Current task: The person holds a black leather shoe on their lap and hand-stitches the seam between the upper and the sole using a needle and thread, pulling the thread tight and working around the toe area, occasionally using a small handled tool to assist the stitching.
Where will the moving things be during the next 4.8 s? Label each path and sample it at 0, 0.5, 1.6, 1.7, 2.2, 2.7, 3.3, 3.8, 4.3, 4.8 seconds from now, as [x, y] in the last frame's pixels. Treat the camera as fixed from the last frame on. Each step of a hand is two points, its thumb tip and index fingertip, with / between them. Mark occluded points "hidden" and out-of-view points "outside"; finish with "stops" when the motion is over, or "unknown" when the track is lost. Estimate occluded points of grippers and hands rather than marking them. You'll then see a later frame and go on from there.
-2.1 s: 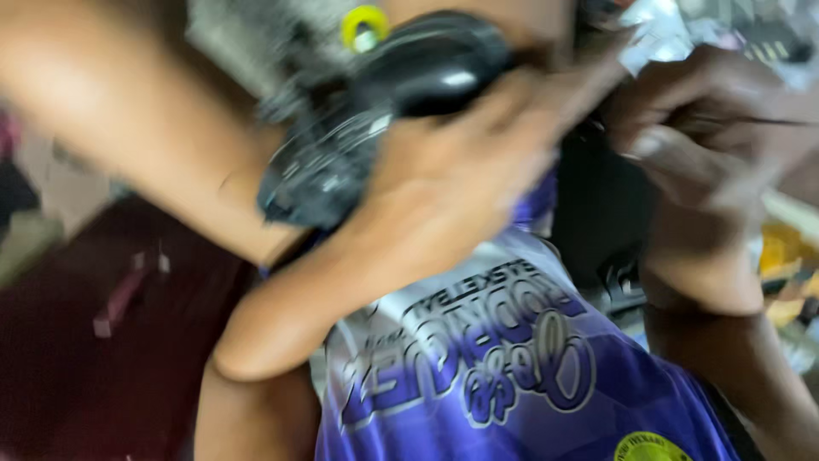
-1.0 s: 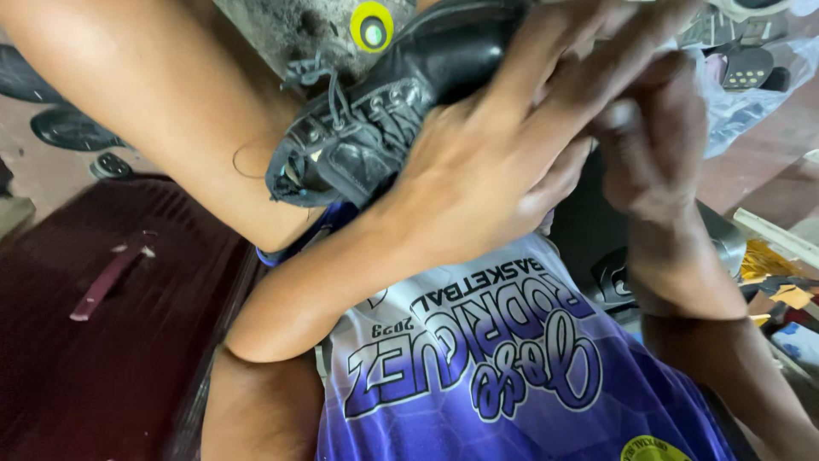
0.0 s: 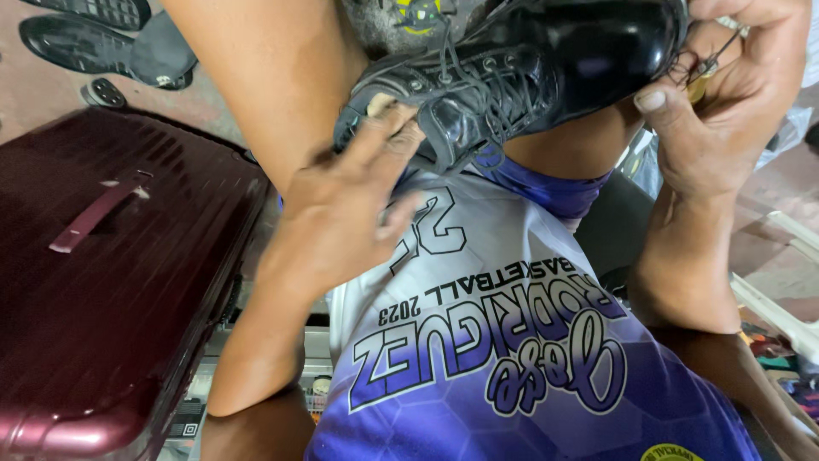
black leather lace-up shoe: [512, 79] [525, 77] [528, 67] [528, 59] [533, 56] [506, 65] [511, 67] [548, 48] [673, 23] outside
wooden-handled stitching awl: [704, 72] [711, 66] [740, 46] [747, 43] [737, 51] [710, 68] [760, 76] outside outside outside
black stitching thread: [324, 110] [330, 118] [286, 154] [294, 156] [314, 117] [293, 128] [342, 118] [289, 134] [489, 9] [392, 15]
left hand: [407, 180]/[401, 135] [361, 175]/[359, 137] [149, 166]/[141, 186] [173, 169]/[162, 174] [424, 121]/[434, 98] [411, 124]/[403, 143] [425, 142]/[421, 125] [401, 135]/[369, 163] [680, 92]/outside [584, 46]/outside
right hand: [649, 87]/[717, 28] [663, 75]/[725, 23] [637, 68]/outside [639, 71]/outside [633, 81]/[726, 9] [642, 128]/outside [690, 73]/[697, 74] outside outside outside

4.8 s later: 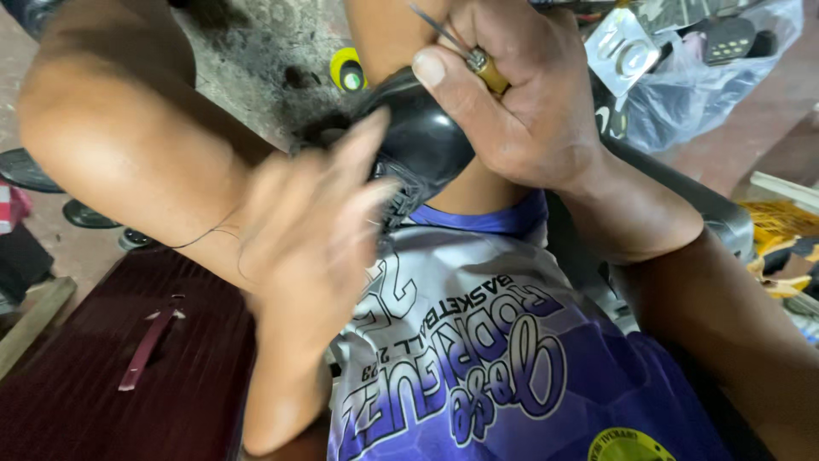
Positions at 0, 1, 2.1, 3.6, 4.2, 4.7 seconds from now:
black leather lace-up shoe: [399, 147] [441, 132] [419, 155] [460, 131] [452, 127] [419, 145]
wooden-handled stitching awl: [477, 61] hidden [557, 151] [514, 130] [539, 127] [618, 86]
left hand: [379, 193]/[347, 141] [495, 166]/[455, 45] [472, 194]/[452, 67] [482, 177]/[483, 59] [475, 175]/[480, 58] [302, 241]/[197, 146]
right hand: [430, 57]/[459, 73] [673, 7]/outside [532, 148]/[504, 124] [589, 126]/[537, 120] [545, 122]/[546, 111] [571, 99]/[575, 92]

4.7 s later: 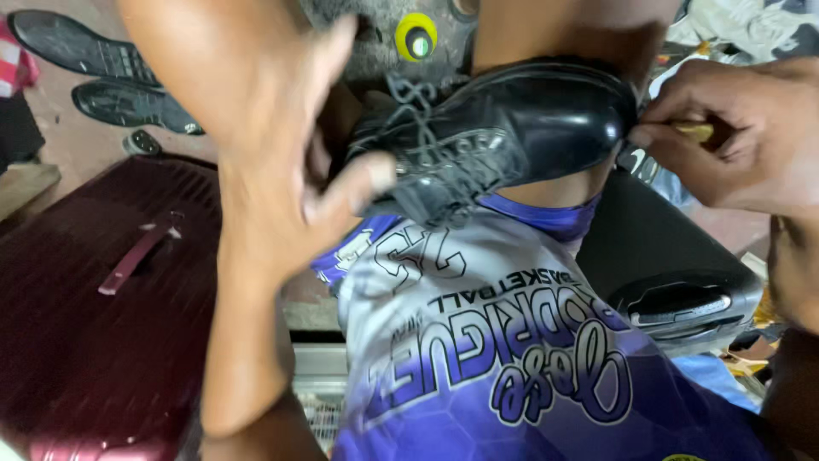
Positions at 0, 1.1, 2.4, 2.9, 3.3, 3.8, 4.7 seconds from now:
black leather lace-up shoe: [493, 134] [484, 138] [444, 154] [438, 166] [435, 171] [427, 181] [432, 177]
wooden-handled stitching awl: [685, 131] [745, 126] [592, 167] [580, 179] [581, 182] [583, 195] [604, 196]
black stitching thread: hidden [309, 193] [269, 220] [272, 221] [275, 221] [265, 225] [265, 218]
left hand: [398, 182]/[350, 72] [348, 231]/[344, 228] [424, 193]/[433, 180] [425, 200]/[432, 183] [421, 197]/[426, 178] [417, 213]/[420, 193] [417, 219]/[419, 195]
right hand: [640, 131]/[647, 126] [698, 123]/[700, 113] [606, 181]/[621, 164] [603, 199]/[627, 184] [591, 199]/[613, 184] [577, 204]/[587, 191] [583, 214]/[643, 204]

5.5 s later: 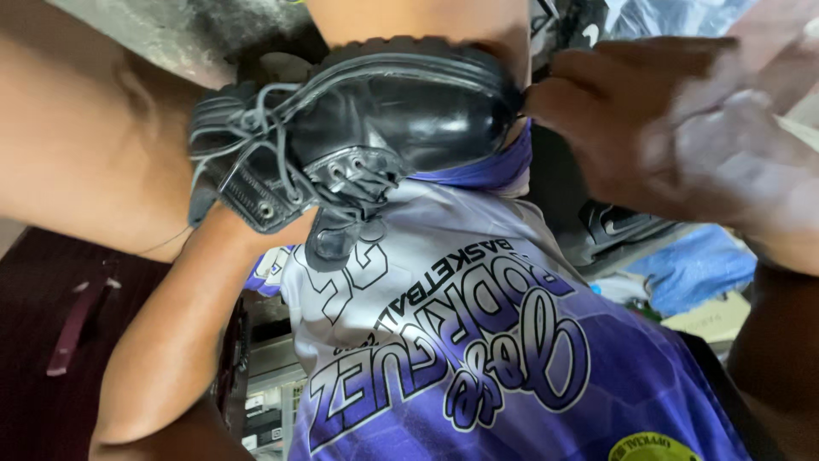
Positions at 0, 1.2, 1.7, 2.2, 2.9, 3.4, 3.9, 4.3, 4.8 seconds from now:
black leather lace-up shoe: [352, 141] [339, 141] [316, 147] [352, 178] [289, 139] [223, 121] [301, 100] [338, 123] [341, 140]
wooden-handled stitching awl: hidden hidden hidden hidden hidden hidden hidden [505, 72] [489, 53]
black stitching thread: [166, 241] [147, 247] [122, 253] [112, 261] [80, 274] [54, 285] [70, 260] [148, 226] [163, 224]
left hand: [349, 187]/[347, 158] [343, 164]/[342, 144] [322, 186]/[313, 145] [338, 230]/[330, 195] [457, 131]/[457, 49] [343, 145]/[342, 96] [338, 157]/[338, 121] [379, 141]/[380, 109] [392, 148]/[392, 120]
right hand: [546, 120]/[543, 101] [480, 184]/[443, 96] [449, 173]/[411, 83] [443, 238]/[348, 30] [320, 102]/outside unknown

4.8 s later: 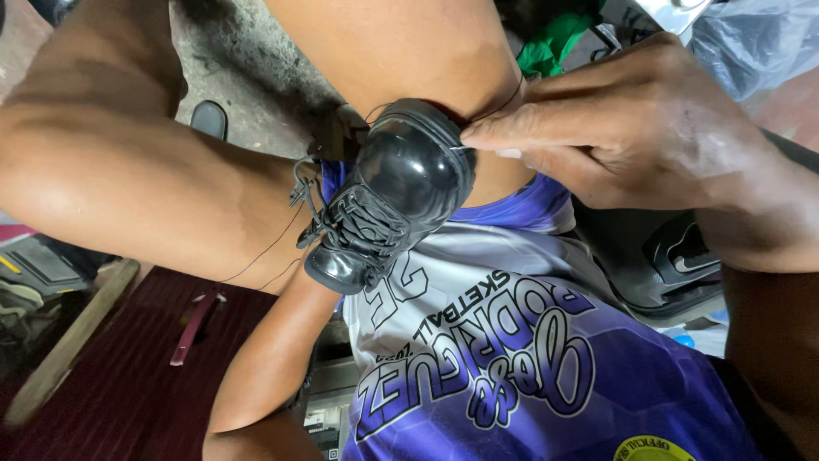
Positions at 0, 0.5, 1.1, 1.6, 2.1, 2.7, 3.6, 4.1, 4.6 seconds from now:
black leather lace-up shoe: [390, 195] [398, 194] [404, 213] [407, 215] [412, 187] [455, 152] [457, 142] [456, 141] [410, 163]
wooden-handled stitching awl: [471, 147] [499, 112] [520, 153] [517, 146] [563, 108] [622, 59] [632, 52] [640, 49] [630, 57]
black stitching thread: [262, 256] [263, 253] [259, 251] [261, 252] [264, 235] [246, 246] [262, 226] [259, 228] [259, 216]
left hand: [430, 200]/[431, 178] [429, 208]/[433, 188] [403, 227]/[409, 207] [407, 228]/[414, 209] [369, 305]/[383, 287] [336, 288]/[278, 243] [278, 286]/[262, 272] [321, 291]/[303, 285] [345, 273]/[357, 267]
right hand: [517, 152]/[484, 139] [533, 143]/[463, 124] [559, 148]/[534, 139] [549, 138]/[554, 130] [553, 126]/[560, 121] [580, 79]/[586, 78] [587, 71]/[599, 72] [596, 63]/[594, 62] [594, 72]/[588, 64]

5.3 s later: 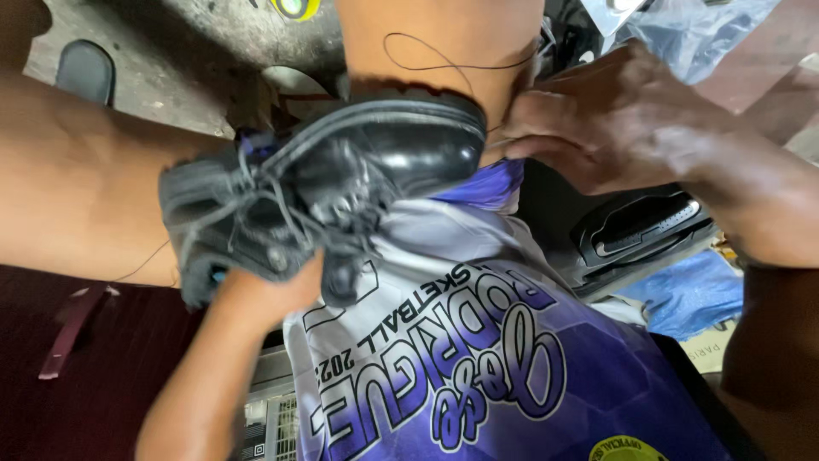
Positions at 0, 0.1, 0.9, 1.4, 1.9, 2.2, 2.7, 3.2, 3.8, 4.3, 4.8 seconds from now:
black leather lace-up shoe: [326, 190] [323, 178] [322, 173] [330, 156] [323, 155] [321, 154] [320, 172] [273, 161] [402, 149] [410, 123] [397, 126]
wooden-handled stitching awl: [502, 141] [499, 141] [477, 142] [483, 128] [487, 118] [512, 103] [609, 70] [557, 118] [521, 118] [542, 71] hidden
black stitching thread: [143, 264] [144, 265] [146, 265] [146, 262] [139, 256] [137, 258] [465, 85] [441, 63] [439, 89] [413, 85] [404, 86]
left hand: [335, 245]/[335, 205] [336, 231]/[337, 192] [317, 218]/[322, 193] [298, 193]/[303, 163] [289, 198]/[295, 165] [284, 199]/[289, 163] [218, 292]/[196, 240] [483, 150]/[510, 112] [425, 95]/outside [397, 96]/[410, 4] [379, 84]/outside
right hand: [511, 149]/[523, 132] [508, 143]/[519, 131] [473, 153]/[499, 139] [479, 137]/[513, 113] [480, 127]/[503, 104] [489, 141]/[570, 88] [562, 114]/[640, 80] [516, 189]/[557, 123] [471, 141]/[482, 127] [510, 68]/[520, 59] [716, 54]/[740, 19]

